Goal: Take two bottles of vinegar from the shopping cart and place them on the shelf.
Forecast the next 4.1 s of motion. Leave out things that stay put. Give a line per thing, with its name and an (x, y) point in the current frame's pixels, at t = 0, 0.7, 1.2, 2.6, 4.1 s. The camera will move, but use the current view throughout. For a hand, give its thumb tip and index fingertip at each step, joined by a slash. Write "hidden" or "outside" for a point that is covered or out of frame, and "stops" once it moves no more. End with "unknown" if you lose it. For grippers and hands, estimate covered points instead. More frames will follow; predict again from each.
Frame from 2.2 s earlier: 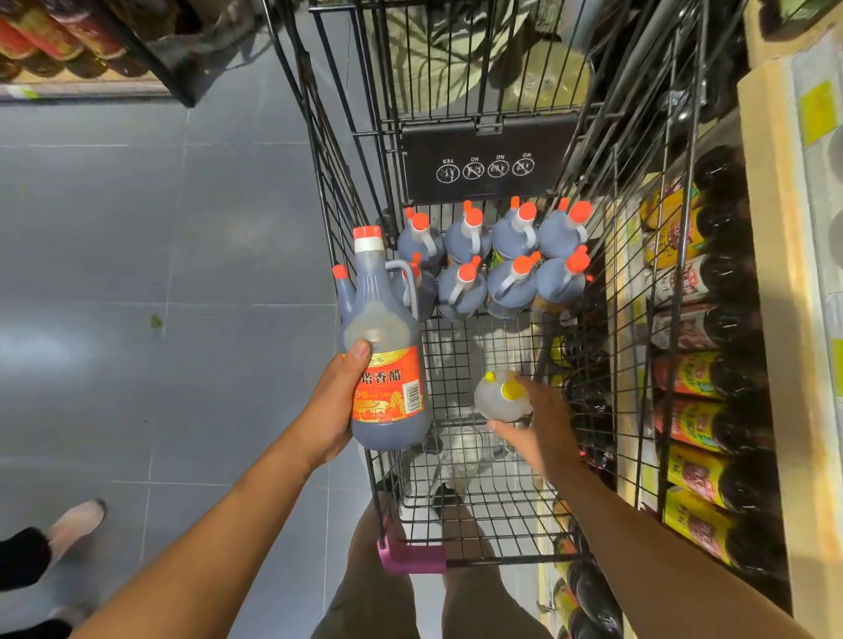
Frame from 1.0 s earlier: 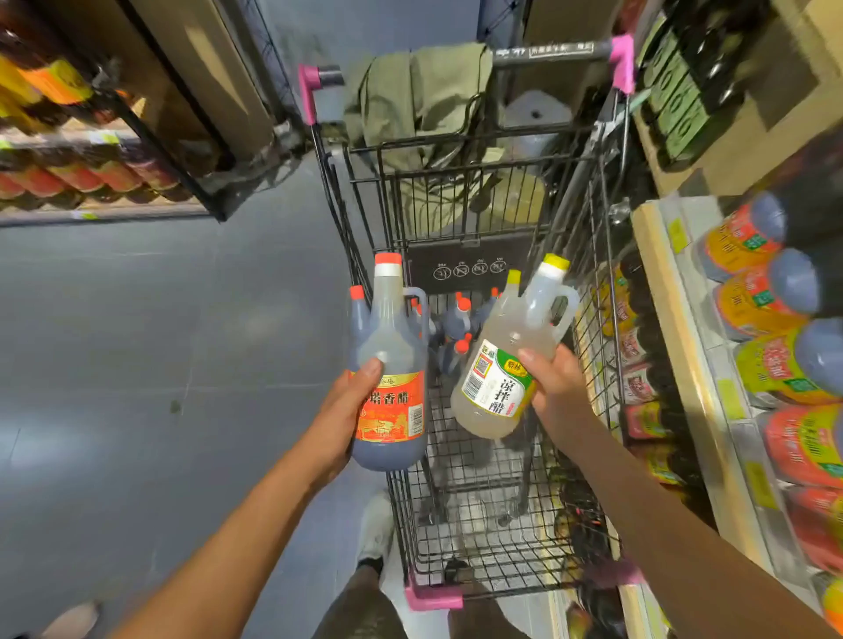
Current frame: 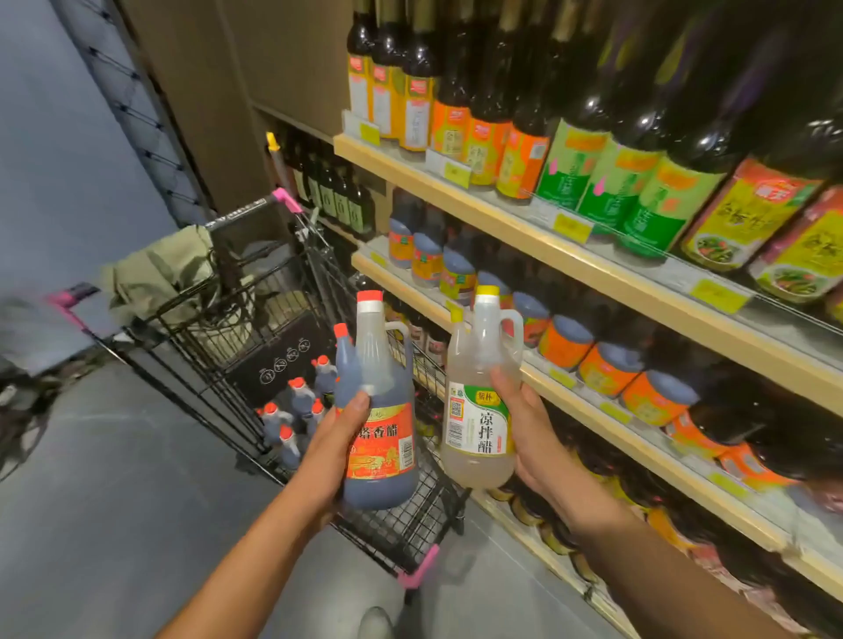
dark vinegar jug with orange-red label: (377, 422) (705, 555) outside hidden hidden
pale vinegar jug with yellow cap: (481, 403) outside hidden hidden hidden
left hand: (380, 394)/(390, 399) (749, 534)/(719, 527) outside unknown
right hand: (487, 373)/(475, 372) outside unknown

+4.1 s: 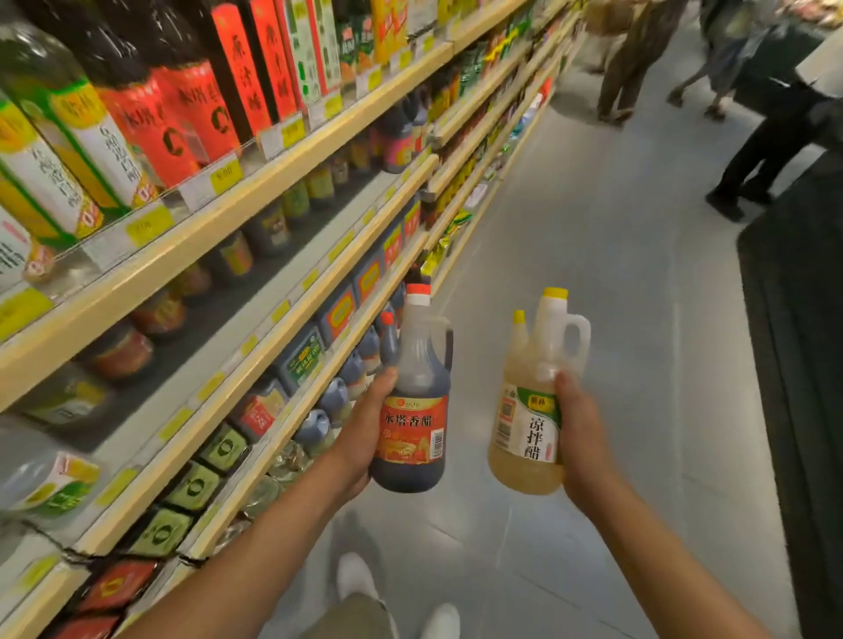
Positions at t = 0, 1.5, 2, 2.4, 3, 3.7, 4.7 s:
dark vinegar jug with orange-red label: (412, 408) (245, 463) (180, 538) (155, 557) (190, 482) (262, 380) (161, 360)
pale vinegar jug with yellow cap: (535, 408) (271, 376) (120, 392) (95, 410) (104, 413) stops
left hand: (399, 368)/(411, 375) (194, 460)/(225, 438) (123, 553)/(156, 516) (96, 576)/(132, 538) (124, 493)/(161, 459) (252, 358)/(243, 371) (163, 377)/(153, 366)
right hand: (558, 369)/(522, 381) (254, 373)/(241, 380) (95, 398)/(124, 396) (101, 428)/(148, 396) (169, 390)/(161, 374) (265, 366)/(257, 372) (167, 367)/(169, 354)

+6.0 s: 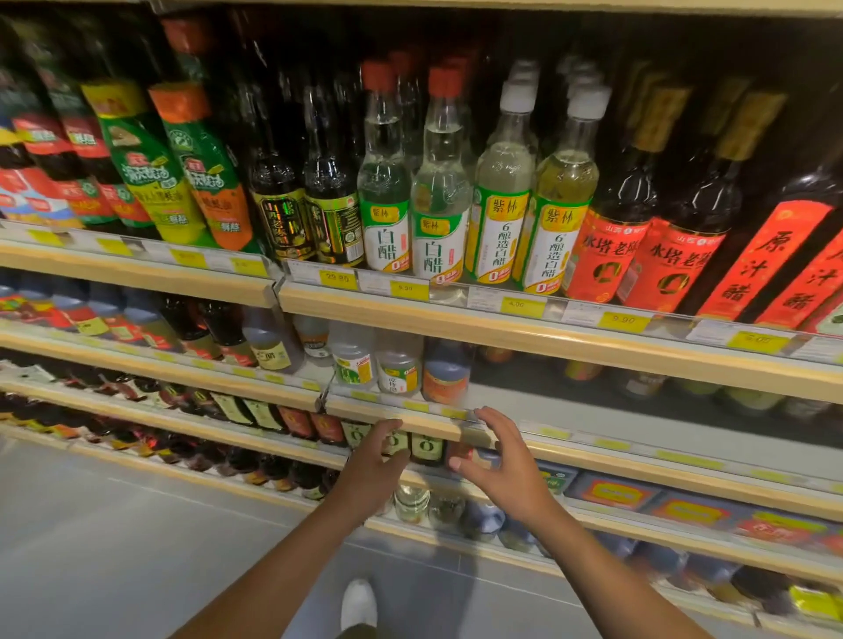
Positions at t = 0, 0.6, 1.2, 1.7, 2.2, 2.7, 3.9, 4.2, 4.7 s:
left hand: (404, 445)/(403, 418) (198, 487)/(194, 466) outside outside outside outside outside outside outside
right hand: (451, 459)/(471, 412) (216, 495)/(231, 448) outside outside outside outside outside outside outside

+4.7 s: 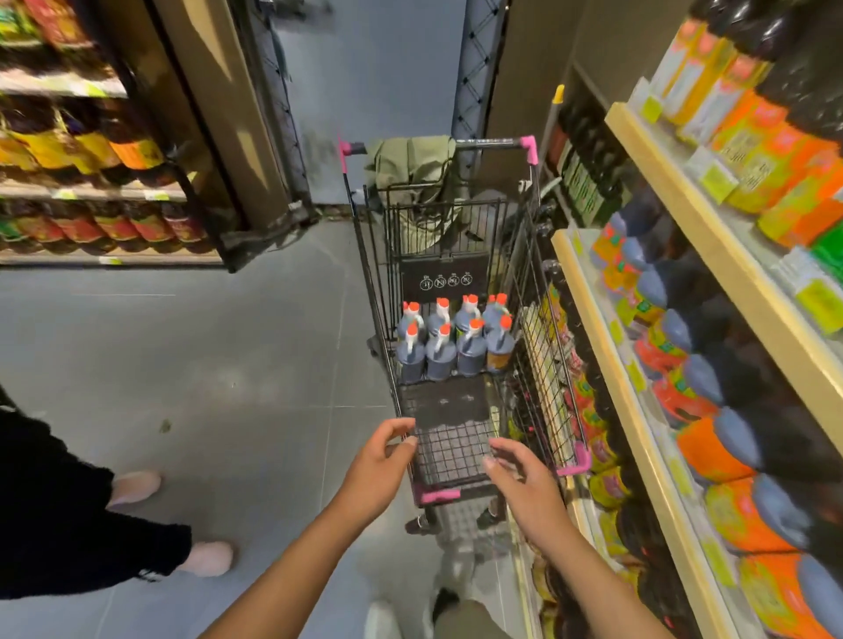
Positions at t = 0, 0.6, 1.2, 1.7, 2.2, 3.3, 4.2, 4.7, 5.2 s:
dark vinegar jug with yellow-bordered red label: (411, 357) (411, 357) (411, 357) (423, 345) (415, 356) (391, 365) (390, 363) (390, 361) (367, 297)
dark vinegar jug with yellow circle on red label: (411, 325) (411, 325) (411, 325) (411, 325) (411, 325) (427, 373) (463, 401) (461, 365) (457, 268)
left hand: (410, 439)/(419, 426) (414, 352)/(418, 345) (397, 348)/(402, 343) (394, 349)/(401, 344) (390, 317)/(416, 329) (375, 327)/(393, 338) unknown
right hand: (483, 460)/(486, 439) (444, 361)/(445, 357) (403, 352)/(402, 349) (426, 316)/(430, 332) (411, 277)/(416, 295) (435, 368)/(430, 370) (444, 403)/(469, 395) (444, 364)/(461, 355) (452, 241)/(453, 253)

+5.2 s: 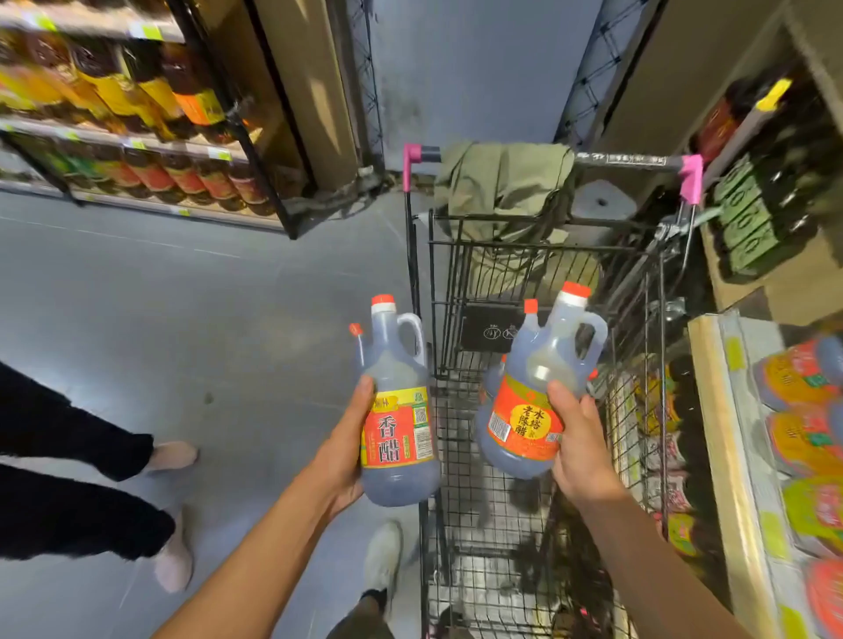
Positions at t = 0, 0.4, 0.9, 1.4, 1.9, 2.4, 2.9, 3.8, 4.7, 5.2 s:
dark vinegar jug with yellow-bordered red label: (396, 415) (388, 363) (581, 529) outside hidden hidden hidden hidden hidden hidden
dark vinegar jug with yellow circle on red label: (537, 395) (523, 408) outside hidden hidden hidden hidden hidden hidden hidden
left hand: (385, 377)/(418, 400) (387, 327)/(415, 346) (637, 573)/(648, 510) unknown
right hand: (538, 390)/(535, 366) (531, 388)/(535, 361) outside unknown

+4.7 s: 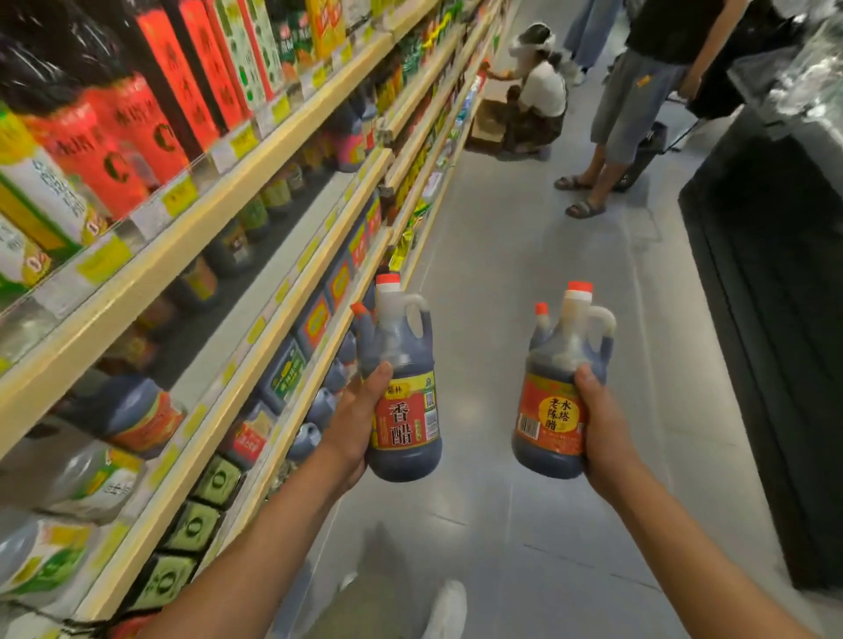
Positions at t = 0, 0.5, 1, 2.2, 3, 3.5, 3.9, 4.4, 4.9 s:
dark vinegar jug with yellow-bordered red label: (400, 395) (341, 294) (312, 321) (269, 417) (253, 422) (293, 350) (320, 314) (268, 297) (211, 306)
dark vinegar jug with yellow circle on red label: (560, 398) (426, 245) (344, 243) (215, 315) (174, 340) (201, 292) stops
left hand: (388, 364)/(393, 361) (330, 269)/(334, 270) (296, 294)/(289, 304) (246, 411)/(251, 407) (236, 403)/(228, 421) (268, 329)/(264, 349) (292, 287)/(294, 310) (256, 302)/(250, 307) (206, 325)/(188, 317)
right hand: (574, 369)/(553, 359) (435, 239)/(435, 261) (332, 239)/(321, 263) (199, 319)/(194, 323) (172, 350)/(192, 348) (289, 319)/(278, 335) (318, 305)/(315, 318) (268, 292)/(265, 304) (211, 300)/(219, 305)

